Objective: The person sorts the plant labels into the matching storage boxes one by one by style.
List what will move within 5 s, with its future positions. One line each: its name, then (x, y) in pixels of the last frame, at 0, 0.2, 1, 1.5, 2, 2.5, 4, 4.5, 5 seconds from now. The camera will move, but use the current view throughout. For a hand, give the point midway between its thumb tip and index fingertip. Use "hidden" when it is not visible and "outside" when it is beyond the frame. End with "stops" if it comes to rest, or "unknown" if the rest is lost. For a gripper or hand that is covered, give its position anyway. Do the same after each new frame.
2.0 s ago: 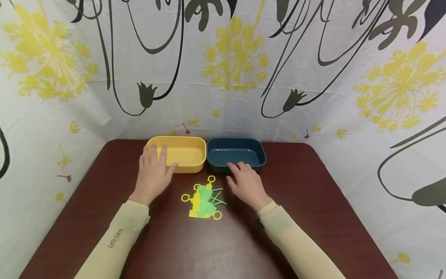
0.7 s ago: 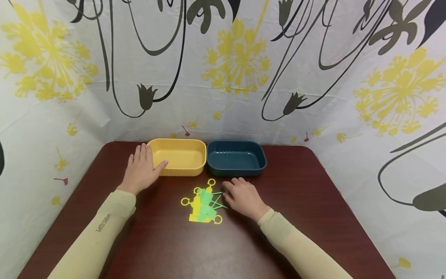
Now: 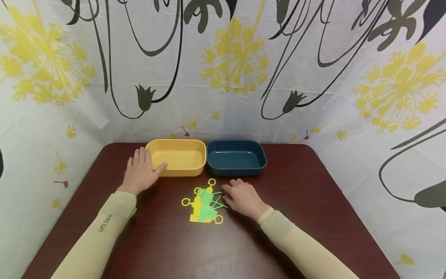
green T-shaped plant label: (207, 195) (207, 195) (207, 195) (206, 194) (205, 188) (205, 187) (210, 172) (214, 161) (220, 155)
right hand: (227, 194) (226, 195) (226, 194) (227, 192) (228, 189) (228, 188) (233, 175) (237, 167) (242, 162)

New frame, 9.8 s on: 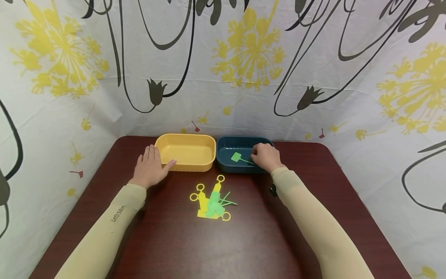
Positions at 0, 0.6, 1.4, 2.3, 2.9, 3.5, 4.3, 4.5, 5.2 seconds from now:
right hand: (255, 156) (253, 153) (247, 153) (236, 170) (232, 182) (229, 192) (229, 196) (229, 197) (233, 197)

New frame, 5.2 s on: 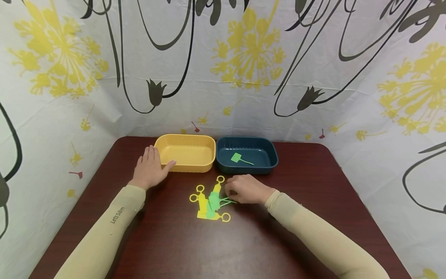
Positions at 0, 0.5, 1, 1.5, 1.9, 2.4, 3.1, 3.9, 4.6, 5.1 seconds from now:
green T-shaped plant label: (216, 204) (216, 203) (213, 198) (212, 194) (215, 187) (218, 177) (224, 165) (235, 148) (238, 147) (238, 150)
right hand: (233, 198) (233, 198) (234, 196) (233, 193) (233, 188) (236, 180) (241, 170) (252, 155) stops

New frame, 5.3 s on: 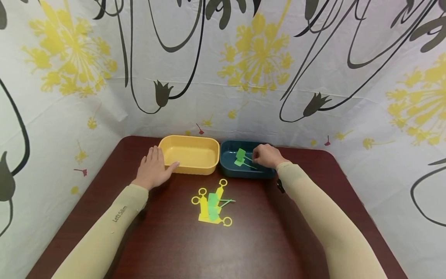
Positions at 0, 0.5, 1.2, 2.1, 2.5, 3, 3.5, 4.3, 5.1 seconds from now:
right hand: (257, 161) (256, 162) (256, 162) (257, 159) (256, 157) (254, 156) (252, 161) (246, 183) (240, 202)

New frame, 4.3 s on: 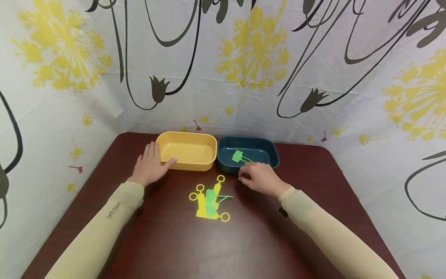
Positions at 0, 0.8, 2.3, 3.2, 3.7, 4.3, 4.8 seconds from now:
green T-shaped plant label: (213, 195) (213, 195) (212, 196) (213, 194) (215, 191) (216, 180) (222, 160)
right hand: (243, 179) (238, 199) (235, 199) (236, 197) (238, 192) (241, 183) (247, 167)

